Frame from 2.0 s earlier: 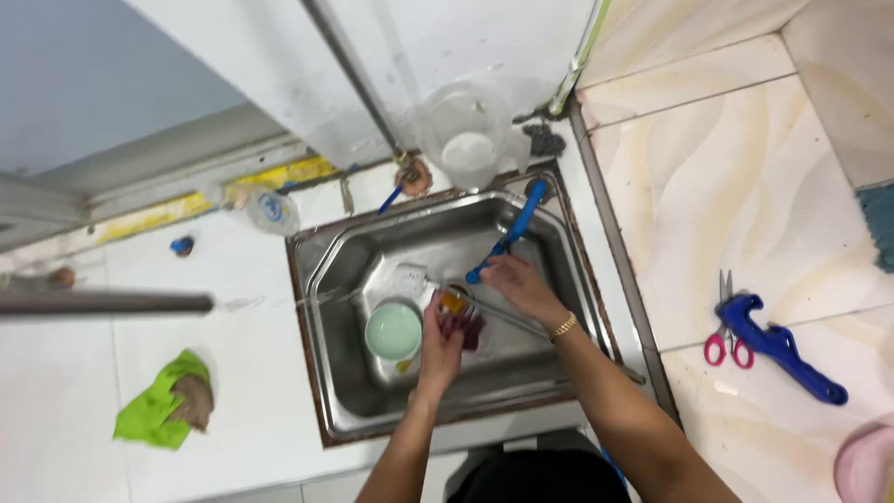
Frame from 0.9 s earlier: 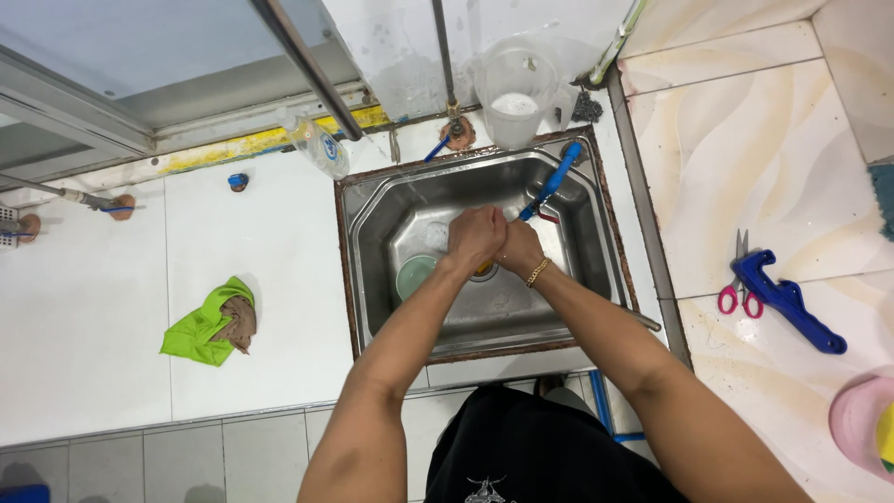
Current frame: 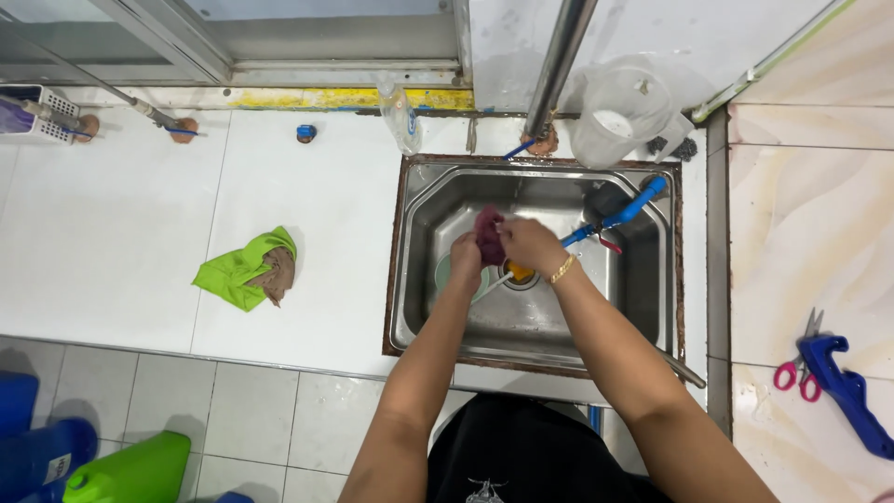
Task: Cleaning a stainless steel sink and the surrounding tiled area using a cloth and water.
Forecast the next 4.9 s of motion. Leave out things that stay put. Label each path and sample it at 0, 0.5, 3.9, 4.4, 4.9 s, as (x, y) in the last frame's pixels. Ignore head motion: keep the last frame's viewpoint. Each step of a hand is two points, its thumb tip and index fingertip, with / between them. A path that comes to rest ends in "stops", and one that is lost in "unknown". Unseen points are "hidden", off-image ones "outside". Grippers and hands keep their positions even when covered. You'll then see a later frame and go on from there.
maroon cloth: (489, 236) (487, 257) (762, 125) (825, 121) (723, 110)
left hand: (478, 228)/(485, 231) (478, 246)/(473, 243) outside unknown
right hand: (501, 234)/(498, 236) (505, 188)/(503, 151) (762, 131)/(743, 121) (776, 126)/(810, 109) (689, 142)/(697, 115)

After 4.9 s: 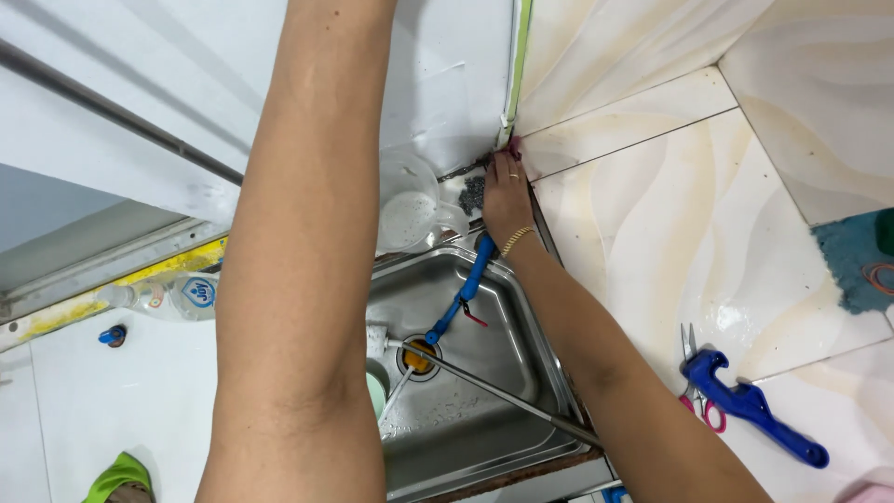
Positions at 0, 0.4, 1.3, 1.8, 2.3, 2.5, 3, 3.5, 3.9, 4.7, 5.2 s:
maroon cloth: (513, 148) (515, 183) (519, 261) (455, 172) (373, 212) (452, 175) (459, 175) (371, 265) (364, 240) (440, 211) (487, 194)
clear plastic pitcher: (405, 207) (405, 207) (363, 240) (333, 385) (327, 417) (325, 415) (337, 404) (343, 398) (347, 388) (388, 207) (428, 199)
steel wool scrubber: (472, 194) (472, 194) (472, 194) (472, 194) (472, 194) (470, 220) (475, 214) (426, 281) (392, 330) stops
left hand: (430, 17)/outside (493, 195)/(486, 196) (393, 283)/(413, 285) (323, 458)/(345, 420) (313, 481)/(334, 466) (308, 483)/(331, 463) (316, 469)/(339, 464) (321, 466)/(344, 456) (321, 452)/(342, 442) (360, 252)/(373, 263) (362, 218)/(333, 200)
right hand: (497, 190)/(492, 162) (502, 205)/(497, 164) (524, 285)/(524, 253) (445, 187)/(475, 158) (389, 217)/(402, 211) (454, 176)/(467, 168) (470, 183)/(477, 178) (370, 259)/(379, 252) (377, 242)/(376, 229) (499, 251)/(501, 251) (487, 216)/(486, 205)

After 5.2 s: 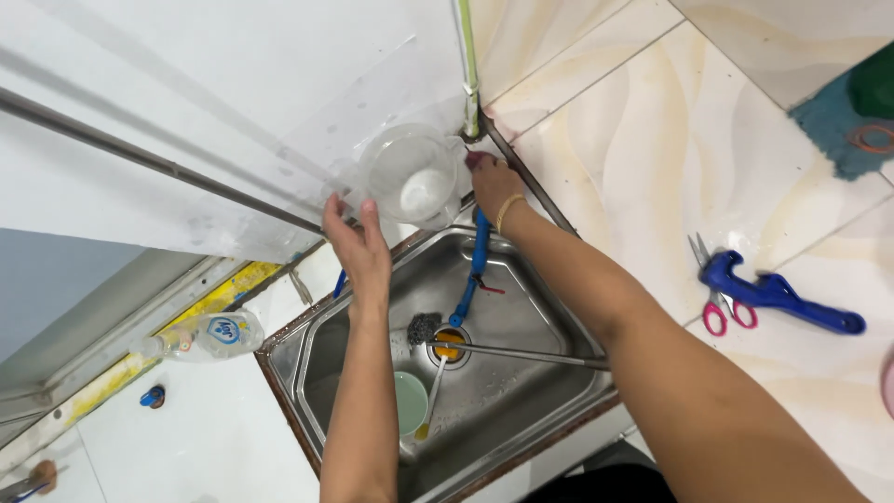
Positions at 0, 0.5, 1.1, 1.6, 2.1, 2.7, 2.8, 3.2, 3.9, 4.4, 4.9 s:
maroon cloth: (478, 161) (464, 327) (397, 368) (392, 369) (406, 365) (380, 363) (380, 371) (388, 367) (400, 352) (421, 349) (390, 344)
left hand: (367, 204)/(335, 196) (460, 325)/(464, 315) (406, 371)/(394, 366) (389, 371)/(388, 361) (391, 361)/(390, 362) (378, 386)/(390, 380) (379, 385)/(394, 376) (382, 405)/(370, 400) (391, 349)/(381, 344) (378, 362)/(383, 350) (401, 356)/(396, 353)
right hand: (484, 181)/(479, 172) (483, 334)/(458, 313) (372, 311)/(340, 284) (395, 352)/(397, 342) (379, 342)/(386, 334) (377, 346)/(398, 332) (369, 366)/(401, 344) (396, 347)/(400, 335) (400, 345)/(402, 344) (414, 310)/(416, 320) (381, 312)/(377, 307)

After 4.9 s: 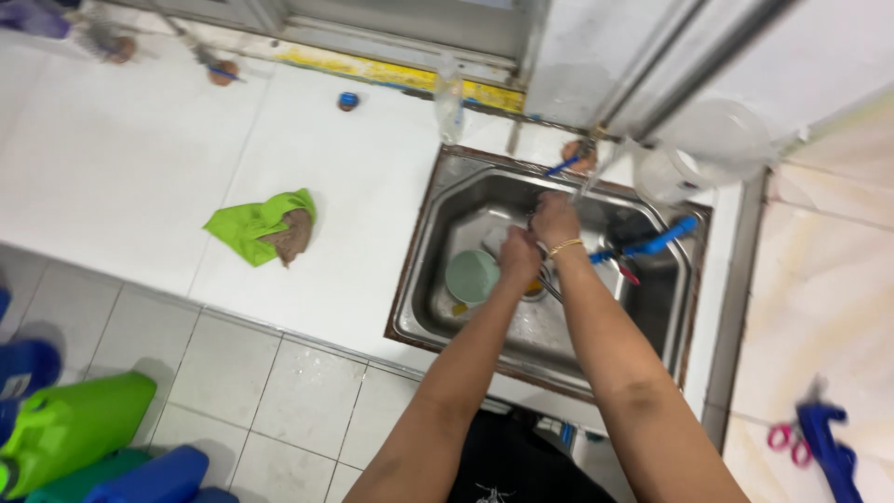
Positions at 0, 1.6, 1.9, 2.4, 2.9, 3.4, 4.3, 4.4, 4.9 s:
maroon cloth: (535, 228) (546, 253) (555, 279) (570, 274) (586, 269) (555, 264) (568, 281) (570, 284) (531, 268)
left hand: (534, 242)/(528, 238) (563, 299)/(566, 287) (542, 279)/(563, 264) (535, 282)/(529, 281) (560, 289)/(579, 264) (557, 249)/(559, 253) (562, 303)/(552, 296) (586, 315)/(550, 290) (550, 257)/(511, 288)
right hand: (543, 204)/(539, 199) (557, 242)/(537, 237) (537, 298)/(544, 290) (529, 294)/(541, 294) (555, 277)/(565, 266) (535, 276)/(545, 274) (581, 298)/(584, 281) (712, 365)/(724, 342) outside

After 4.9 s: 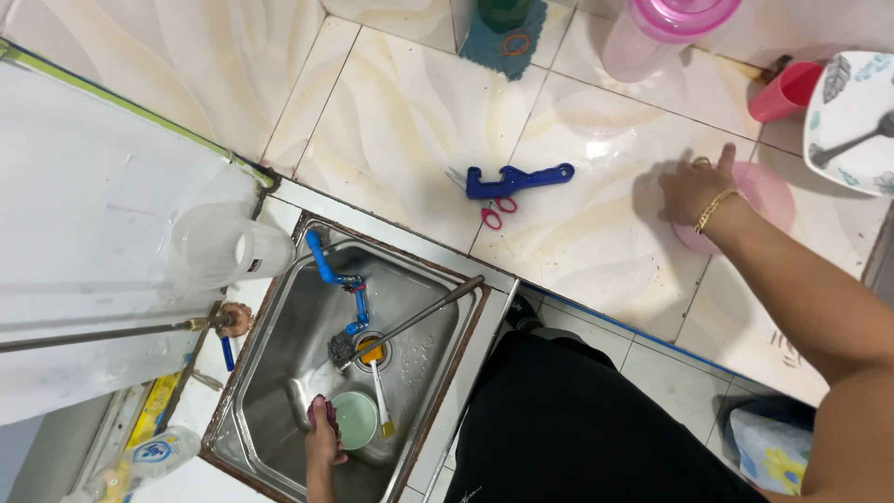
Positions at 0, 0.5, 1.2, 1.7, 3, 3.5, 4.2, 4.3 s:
maroon cloth: (324, 415) (328, 373) (337, 392) (351, 419) (380, 385) (386, 408) (423, 251) (420, 250)
pink bowl with yellow sponge: (738, 207) (753, 221) stops
blue plastic wrench: (517, 180) (542, 162) (627, 177) stops
bottle of green liquid: (504, 13) (504, 13) (504, 13) hidden (639, 100) stops
teal cloth: (501, 43) (501, 43) (501, 43) (501, 43) (508, 26) (465, 144) (444, 194) (444, 194)
orange rubber bands: (514, 45) (514, 45) (514, 45) (514, 45) (522, 43) (561, 113) (621, 220) (624, 218)
left hand: (314, 398)/(344, 433) (318, 365)/(329, 364) (328, 376)/(335, 378) (339, 407)/(344, 411) (364, 365)/(383, 379) (367, 390)/(374, 387) (404, 231)/(411, 238) (397, 226)/(405, 234)
right hand: (658, 216)/(664, 183) (564, 176)/(557, 159) (526, 154)/(536, 117) unknown

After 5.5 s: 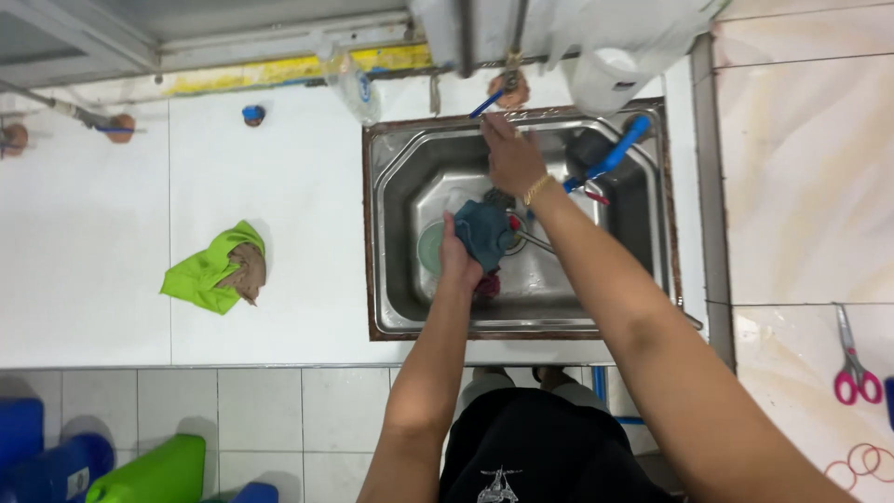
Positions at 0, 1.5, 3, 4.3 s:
teal cloth: (483, 232) (491, 233) (470, 217) hidden
red bottle cap: (514, 222) (697, 249) (680, 250) (680, 250)
left hand: (447, 211)/(474, 211) (483, 208)/(476, 218) (470, 220)/(467, 214) (484, 197)/(479, 193)
right hand: (493, 161)/(483, 133) (664, 251)/(672, 268) (466, 148)/(474, 153) (468, 237)/(460, 217)

